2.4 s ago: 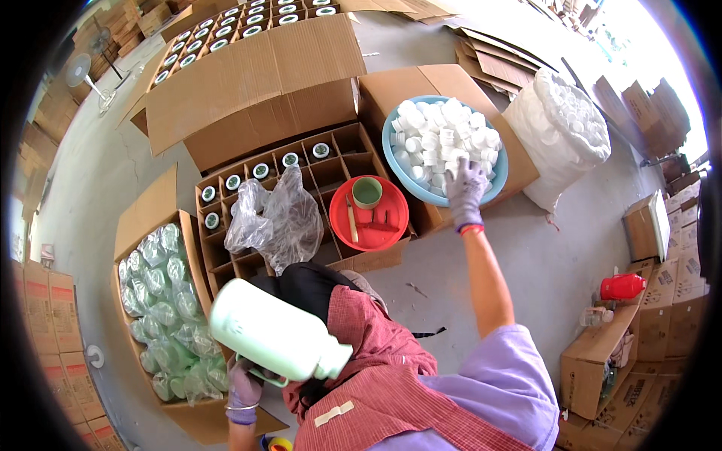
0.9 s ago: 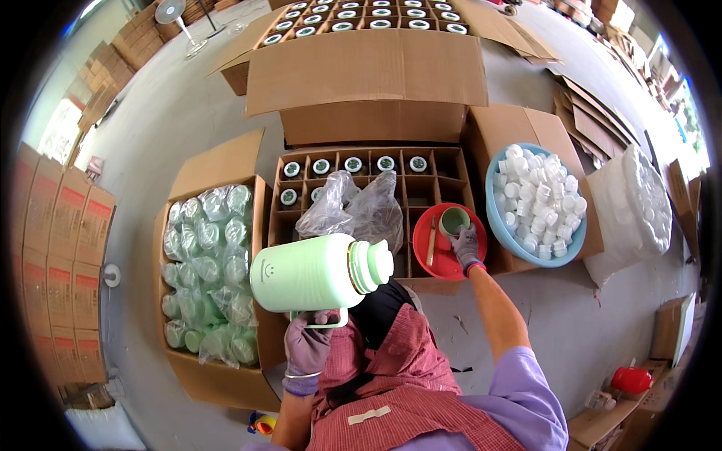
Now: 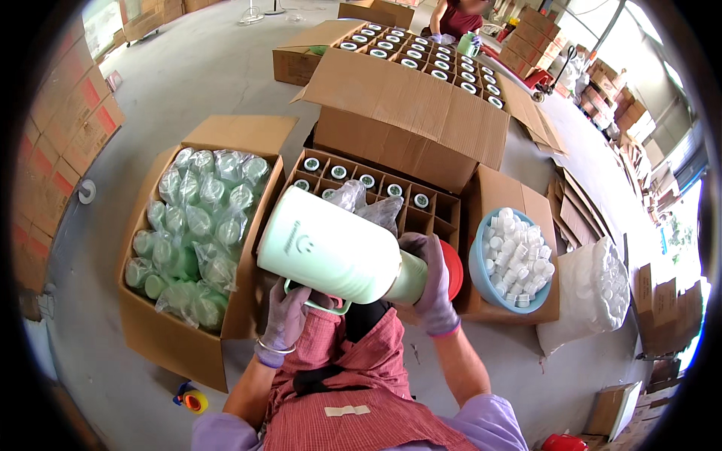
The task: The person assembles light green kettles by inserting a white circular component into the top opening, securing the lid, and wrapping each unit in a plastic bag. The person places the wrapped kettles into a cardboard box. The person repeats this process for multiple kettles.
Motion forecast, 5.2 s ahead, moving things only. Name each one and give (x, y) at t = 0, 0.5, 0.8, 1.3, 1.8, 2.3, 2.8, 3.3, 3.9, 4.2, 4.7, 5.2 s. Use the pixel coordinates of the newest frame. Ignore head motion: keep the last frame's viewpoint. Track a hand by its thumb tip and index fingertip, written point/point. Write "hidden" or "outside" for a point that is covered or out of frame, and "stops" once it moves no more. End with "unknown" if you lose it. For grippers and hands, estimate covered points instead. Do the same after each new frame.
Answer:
light green kettle: (336, 250) (352, 326) (328, 341) (306, 341) (306, 341) (306, 341) (306, 341) (329, 346) (181, 295) (174, 260) (185, 257) (185, 257)
green cup lid: (408, 278) (374, 271) (322, 294) (288, 275) (288, 275) (288, 275) (288, 275) (323, 300) (217, 268) hidden hidden hidden
clear plastic bag: (178, 298) (178, 298) (178, 298) (184, 294) (146, 226) (194, 218) (293, 269) (333, 331) (189, 292) (177, 259) (189, 257) (189, 257)
left hand: (301, 299)/(308, 281) (323, 336)/(330, 307) (292, 362)/(296, 338) (174, 278)/(172, 277) (124, 220)/(130, 208) (164, 206)/(154, 181) (260, 300)/(269, 295) (277, 358)/(281, 347) (206, 326)/(205, 316) (201, 277)/(197, 276) (185, 266)/(187, 266) (193, 285)/(194, 289)
right hand: (423, 242)/(402, 240) (373, 254)/(366, 254) (341, 286)/(339, 285) (395, 255)/(384, 259) (330, 239)/(327, 224) (228, 229)/(231, 219) (358, 274)/(361, 265) (378, 388)/(371, 384) (264, 306)/(251, 289) (283, 297)/(275, 278) (270, 294)/(265, 281) (274, 296)/(267, 281)

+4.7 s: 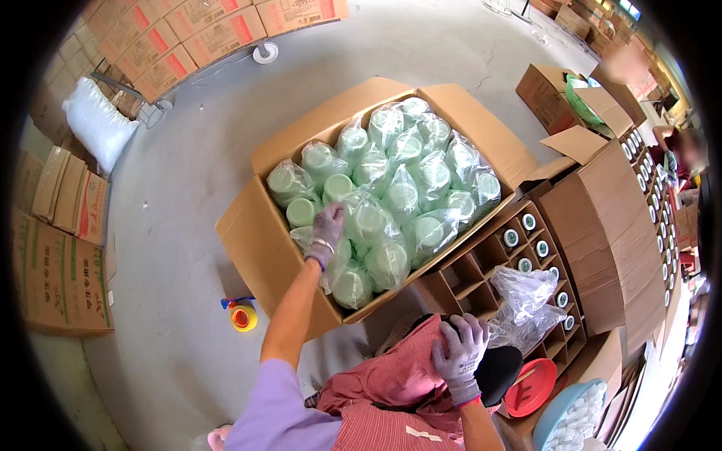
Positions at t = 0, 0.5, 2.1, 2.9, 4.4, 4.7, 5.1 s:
light green kettle: (303, 215) (299, 217) (485, 439) (483, 424) (584, 343) (580, 342) (591, 364)
green cup lid: (300, 212) (291, 213) (524, 400) (538, 395) stops
wooden-handled knife: (525, 376) (525, 376) (525, 376) (526, 365) outside (496, 448) outside
left hand: (345, 216)/(345, 215) (332, 229)/(327, 230) (488, 392)/(506, 366) (497, 400)/(496, 374) (518, 397)/(535, 401) (519, 391)/(536, 391) (534, 408)/(553, 394)
right hand: (439, 340)/(445, 328) (440, 345)/(448, 331) (498, 400)/(526, 379) (516, 365)/(526, 363) (514, 420)/(504, 423) (513, 426)/(495, 430) (530, 439)/outside

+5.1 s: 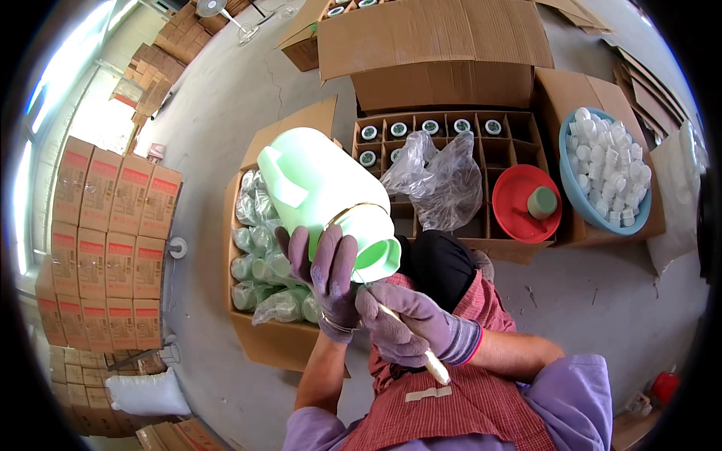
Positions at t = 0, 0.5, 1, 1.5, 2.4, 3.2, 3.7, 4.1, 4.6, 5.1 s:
light green kettle: (327, 194) (331, 199) (329, 194) (334, 192) (406, 232) (423, 308) stops
wooden-handled knife: (408, 338) (426, 247) (432, 249) (446, 272) (505, 202) stops
green base cap with black center: hidden hidden hidden hidden (444, 177) (415, 275) (398, 219) (408, 184) (440, 173) (448, 183)
crumpled clear plastic bags: (435, 178) (435, 178) (435, 178) (435, 178) (435, 178) (435, 178) (435, 178) (435, 178) (434, 200) (439, 188)
left hand: (371, 264)/(356, 241) (385, 255)/(379, 203) (385, 248)/(384, 213) (389, 236)/(372, 196) (360, 292)/(354, 273) (335, 275)/(350, 253) (381, 242)/(392, 219) (415, 213)/(413, 186) (444, 229)/(449, 219) (406, 191)/(412, 187)
right hand: (385, 292)/(377, 314) (416, 253)/(429, 250) (420, 250)/(428, 247) (412, 240)/(418, 253) (460, 199)/(452, 175) (466, 260)/(462, 228) (416, 236)/(413, 202) (426, 178)/(411, 177) (439, 180)/(442, 163) (432, 168)/(430, 154)

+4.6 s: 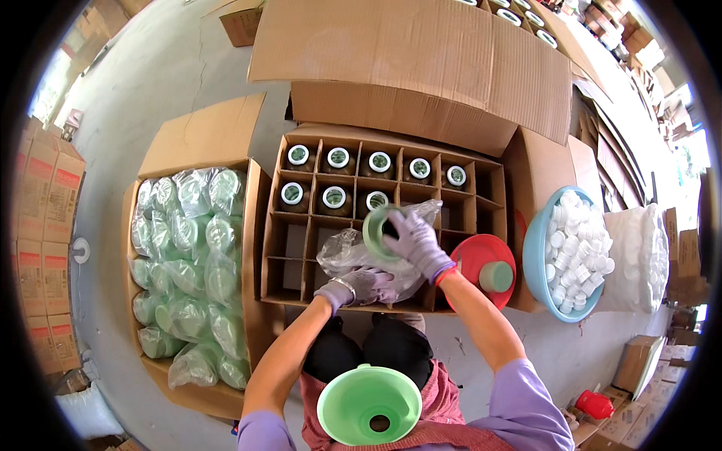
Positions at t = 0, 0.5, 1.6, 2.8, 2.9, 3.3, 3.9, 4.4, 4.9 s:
light green kettle: (370, 408) (370, 408) (344, 422) (315, 411) (332, 406) (377, 407) (370, 409) stops
green base cap with black center: (386, 232) (395, 248) (395, 248) (395, 248) (395, 248) (391, 242) (357, 324) (366, 376) (384, 384)
silvery glass liner: (377, 203) (376, 201) hidden hidden hidden (386, 402) (372, 419) stops
crumpled clear plastic bags: (372, 259) (393, 275) stops
left hand: (380, 295)/(386, 281) (348, 272)/(353, 260) (299, 430)/(292, 390) (293, 409)/(290, 382) (304, 416)/(300, 381) (378, 413)/(376, 382) (350, 359)/(362, 307) (304, 387)/(364, 348) (403, 430)/(414, 410)
right hand: (383, 239)/(388, 215) (370, 209)/(370, 192) (405, 440)/(404, 412) (380, 443)/(392, 407) (396, 431)/(401, 400) (397, 258)/(384, 238) (372, 331)/(376, 295) (383, 375)/(367, 368) (415, 354)/(394, 382)

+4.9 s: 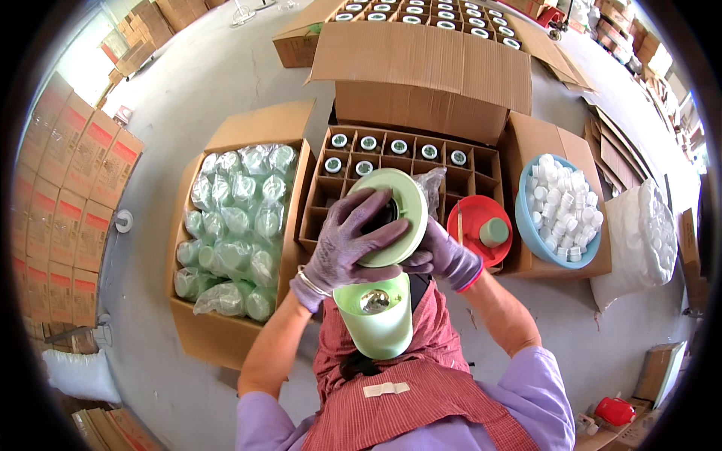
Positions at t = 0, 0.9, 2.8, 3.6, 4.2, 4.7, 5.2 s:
light green kettle: (376, 316) (395, 317) (395, 290) (394, 310) (369, 337) (353, 276) (336, 274)
green base cap with black center: (384, 216) (404, 290) (442, 279) (431, 283) (409, 327) (394, 265) (366, 262)
red pronged key tool: hidden hidden hidden hidden (504, 245) (490, 253) (484, 256)
left hand: (398, 270)/(401, 221) (361, 287)/(362, 267) (365, 260)/(372, 253) (373, 291)/(384, 275) (355, 295)/(364, 302) (315, 256)/(314, 246) (286, 256)/(279, 249)
right hand: (408, 211)/(393, 235) (408, 294)/(391, 265) (447, 270)/(446, 235) (460, 298)/(444, 291) (420, 337)/(413, 321) (464, 254)/(466, 253) (478, 252)/(482, 245)

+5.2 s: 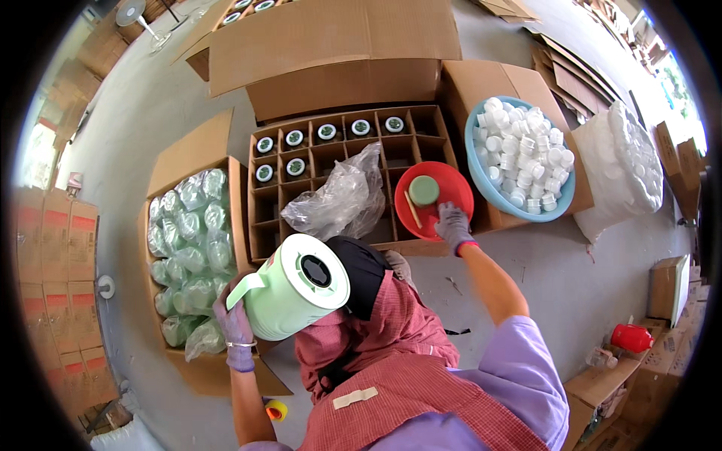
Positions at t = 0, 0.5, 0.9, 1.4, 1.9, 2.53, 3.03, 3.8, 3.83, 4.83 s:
light green kettle: (291, 290) (296, 299) (303, 306) (332, 298) (337, 322) (287, 239) (324, 246) (290, 222) (290, 222) (304, 269)
green cup lid: (423, 191) (423, 191) (423, 191) (423, 191) (423, 191) (423, 191) (423, 191) (421, 196) (422, 194) (367, 246)
green base cap with black center: (315, 271) (329, 290) (344, 290) (374, 281) (335, 285) hidden hidden hidden hidden (266, 294)
red pronged key tool: (447, 221) (367, 298) (348, 280) (387, 248) (443, 206) (445, 209) stops
white round stopper: hidden hidden hidden hidden hidden (472, 198) (401, 247) (362, 217) (361, 216) hidden
left hand: (236, 291)/(230, 284) (271, 275)/(271, 267) (271, 276)/(283, 277) (290, 297)/(288, 280) (300, 327)/(306, 301) (287, 283)/(285, 263) (311, 288)/(318, 274) (284, 270)/(290, 252) (286, 270)/(291, 252) (290, 283)/(270, 256)
right hand: (439, 218)/(442, 210) (363, 296)/(353, 295) (337, 292)/(344, 285) (379, 255)/(377, 270) (437, 209)/(439, 202) (473, 209)/(484, 186) (364, 264)/(392, 208) (420, 208)/(409, 182) (421, 209)/(410, 183) (363, 198)/(333, 211)

